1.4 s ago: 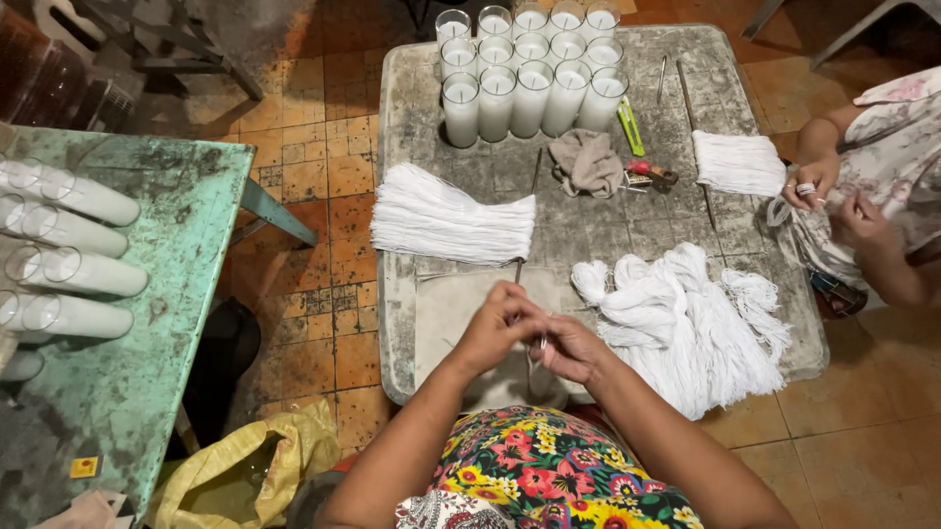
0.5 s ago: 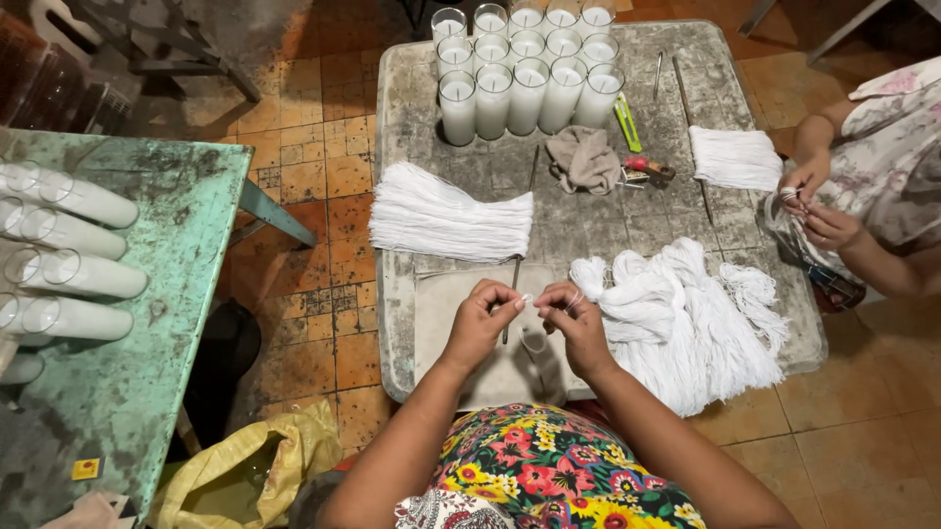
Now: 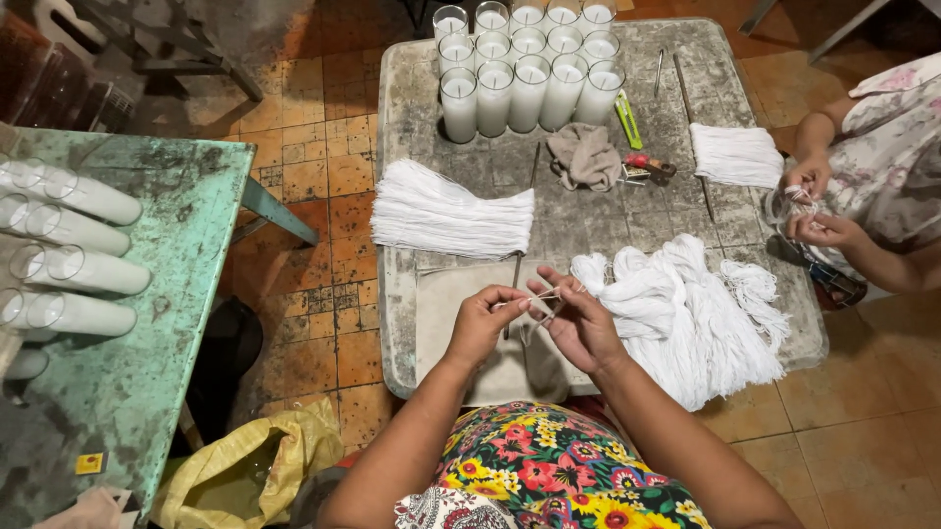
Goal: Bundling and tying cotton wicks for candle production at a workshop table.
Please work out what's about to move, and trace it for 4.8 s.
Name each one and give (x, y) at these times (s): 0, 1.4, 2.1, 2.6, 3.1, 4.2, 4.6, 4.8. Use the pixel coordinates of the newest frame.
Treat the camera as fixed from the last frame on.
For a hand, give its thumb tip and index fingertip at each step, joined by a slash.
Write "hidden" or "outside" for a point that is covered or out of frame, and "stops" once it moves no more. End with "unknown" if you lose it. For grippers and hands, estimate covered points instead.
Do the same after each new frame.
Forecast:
white cotton wick skein: (591, 275) (584, 284) (562, 300) (586, 301) stops
small looped bunch of wick strands: (547, 301) (596, 326) (601, 320) (624, 305) (514, 334) (578, 358) stops
left hand: (529, 301)/(527, 292) (493, 369)/(493, 366) (541, 309)/(542, 300) (382, 270)/(388, 273) (490, 314)/(482, 311) (447, 327)/(442, 324) (422, 322)/(420, 322) (429, 320)/(427, 319)
right hand: (560, 289)/(559, 294) (586, 296)/(591, 280) (576, 322)/(574, 300) (606, 311)/(606, 290) (501, 337)/(498, 314) (604, 319)/(600, 317) (598, 318)/(594, 315) (592, 317)/(588, 314)

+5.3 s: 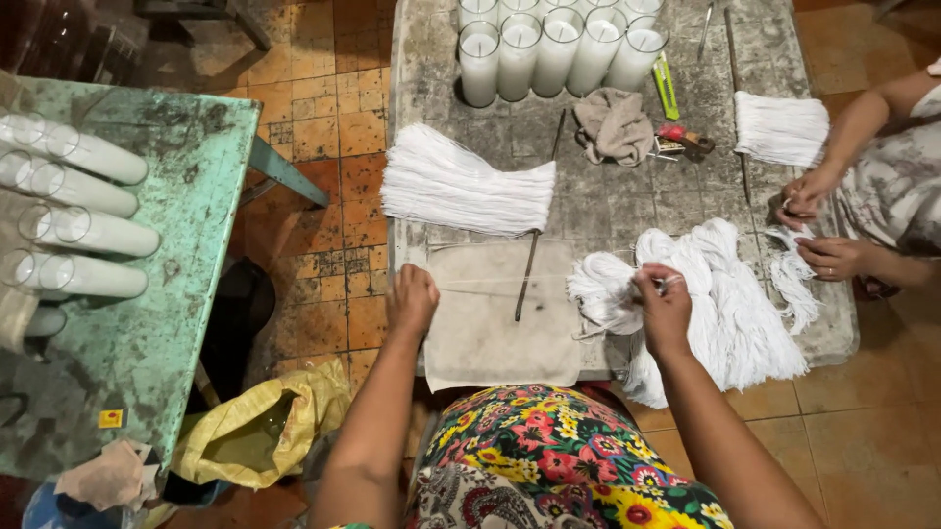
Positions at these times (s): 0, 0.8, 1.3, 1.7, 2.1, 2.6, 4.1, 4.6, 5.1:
white cotton wick skein: (604, 288) (604, 288) (604, 288) (604, 288) (604, 288) (604, 288) (562, 275) stops
small looped bunch of wick strands: (635, 301) (579, 283) (571, 279) (577, 278) (582, 278) (570, 293) (588, 298) (604, 281) (602, 282)
left hand: (428, 284)/(425, 284) (551, 279)/(547, 272) (544, 267)/(539, 260) (555, 279)/(550, 275) (556, 276)/(551, 271) (556, 274)/(554, 265) (526, 280)/(526, 271) (528, 262)/(527, 257) (524, 263)/(521, 263)
right hand: (634, 274)/(638, 274) (560, 273)/(554, 274) (552, 276)/(552, 273) (559, 273)/(559, 269) (562, 273)/(562, 270) (575, 277)/(571, 286) (574, 289)/(576, 265) stops

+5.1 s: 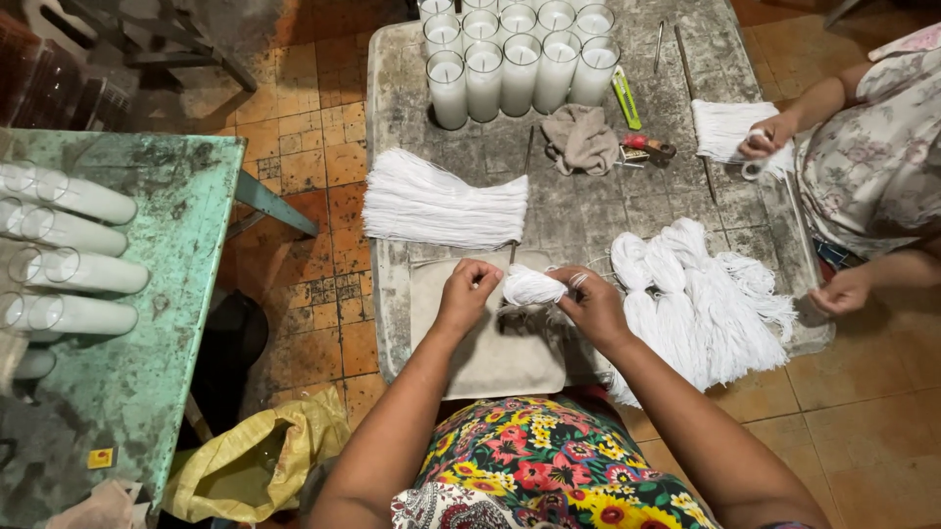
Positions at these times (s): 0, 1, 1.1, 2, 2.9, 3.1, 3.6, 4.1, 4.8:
white cotton wick skein: (537, 288) (535, 294) (535, 294) (604, 281) stops
small looped bunch of wick strands: (573, 287) (570, 288) (571, 288) (519, 293) (569, 321) (567, 322) (568, 323) (569, 322) (590, 310)
left hand: (500, 274)/(498, 274) (515, 283)/(511, 278) (514, 282)/(511, 279) (464, 277)/(466, 281) (422, 299)/(419, 296) (432, 318)/(431, 316) (440, 333)/(436, 335) (459, 289)/(456, 290) (433, 289)/(427, 286)
right hand: (548, 293)/(549, 278) (548, 296)/(547, 282) (547, 297)/(547, 283) (504, 301)/(499, 282) (601, 286)/(601, 286) (601, 286)/(600, 286) (598, 285)/(597, 286) (601, 289)/(600, 290) (637, 265)/(636, 263)

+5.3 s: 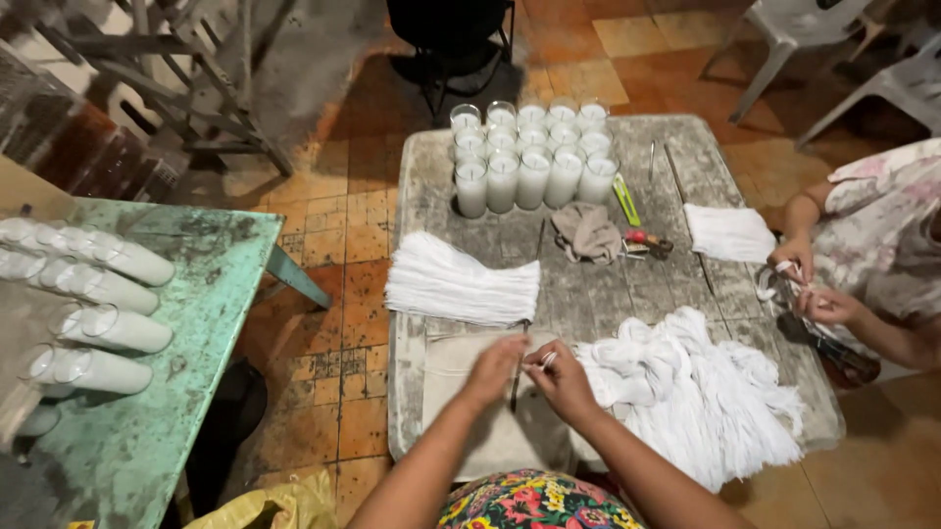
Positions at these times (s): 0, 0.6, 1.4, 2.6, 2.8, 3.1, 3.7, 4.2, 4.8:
small looped bunch of wick strands: (544, 361) (556, 353) (554, 339) (555, 344) (544, 358) (580, 352) (671, 401) (623, 405) (635, 383)
left hand: (519, 345)/(525, 339) (526, 348)/(523, 347) (529, 341)/(528, 336) (541, 341)/(540, 334) (544, 336)/(544, 330) (569, 365)/(571, 358) (546, 425)/(542, 426) (519, 434)/(515, 437) (540, 356)/(540, 352)
right hand: (531, 364)/(531, 359) (540, 342)/(538, 344) (540, 337)/(541, 336) (574, 327)/(566, 332) (545, 373)/(535, 362) (543, 371)/(557, 306) (744, 338)/(741, 318) (638, 362)/(636, 346) (611, 362)/(614, 351)

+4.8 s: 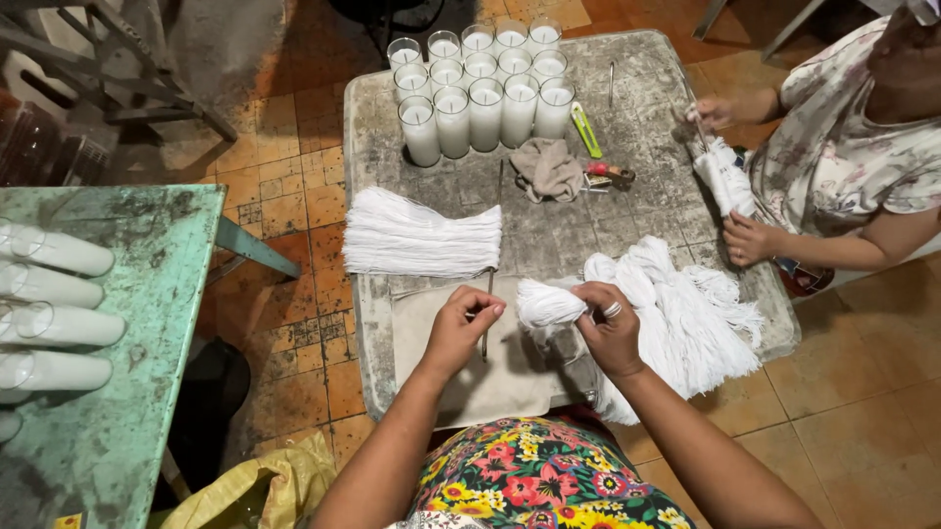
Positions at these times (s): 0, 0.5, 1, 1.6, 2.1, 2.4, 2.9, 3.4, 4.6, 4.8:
white cotton wick skein: (554, 306) (546, 308) (543, 312) (618, 284) (611, 294) stops
small looped bunch of wick strands: (597, 323) (595, 321) (595, 322) (654, 289) (528, 310) (526, 315) (526, 324) (700, 307) (550, 362) (553, 374)
left hand: (500, 307)/(500, 302) (509, 307)/(508, 304) (512, 310)/(510, 307) (303, 282)/(313, 281) (492, 303)/(492, 300) (496, 302)/(495, 302) (499, 299)/(499, 300) (310, 338)/(309, 334) (479, 349)/(480, 359) (439, 358)/(438, 370)
right hand: (572, 304)/(574, 293) (569, 308)/(568, 296) (564, 310)/(562, 298) (632, 302)/(634, 278) (500, 319)/(496, 301) (497, 315)/(495, 313) (502, 306)/(502, 308) (747, 266)/(745, 260) (539, 317)/(536, 314) (557, 322)/(554, 322)

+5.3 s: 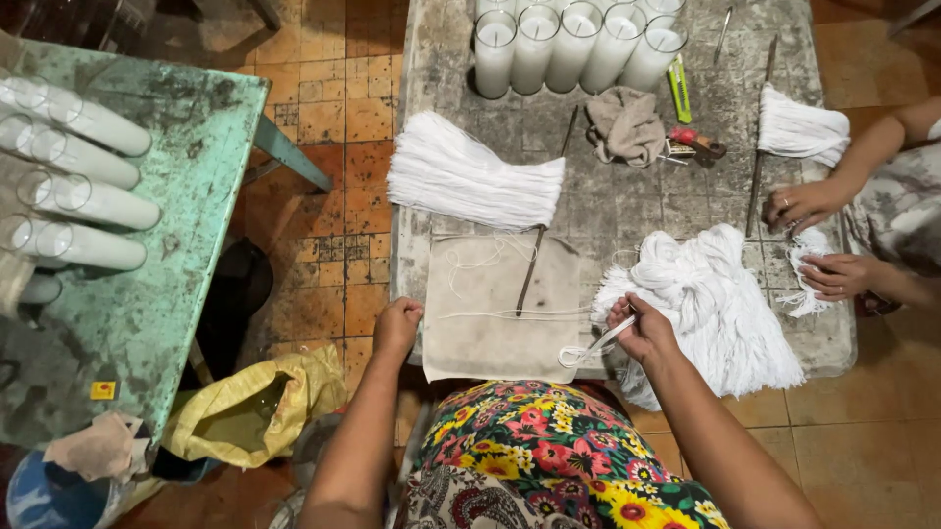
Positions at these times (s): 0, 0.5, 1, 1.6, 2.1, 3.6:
small looped bunch of wick strands: (594, 344) (595, 343) (597, 343) (618, 318) (609, 306) (581, 282)
left hand: (423, 310)/(421, 308) (442, 319)/(439, 319) (453, 314)/(452, 312) (446, 312)/(442, 312) (411, 308)/(410, 306) (550, 279)/(550, 273)
right hand: (628, 295)/(623, 294) (628, 290)/(623, 291) (629, 291)/(624, 293) (658, 274)/(651, 273) (612, 280)/(617, 273) (559, 281)/(558, 279)

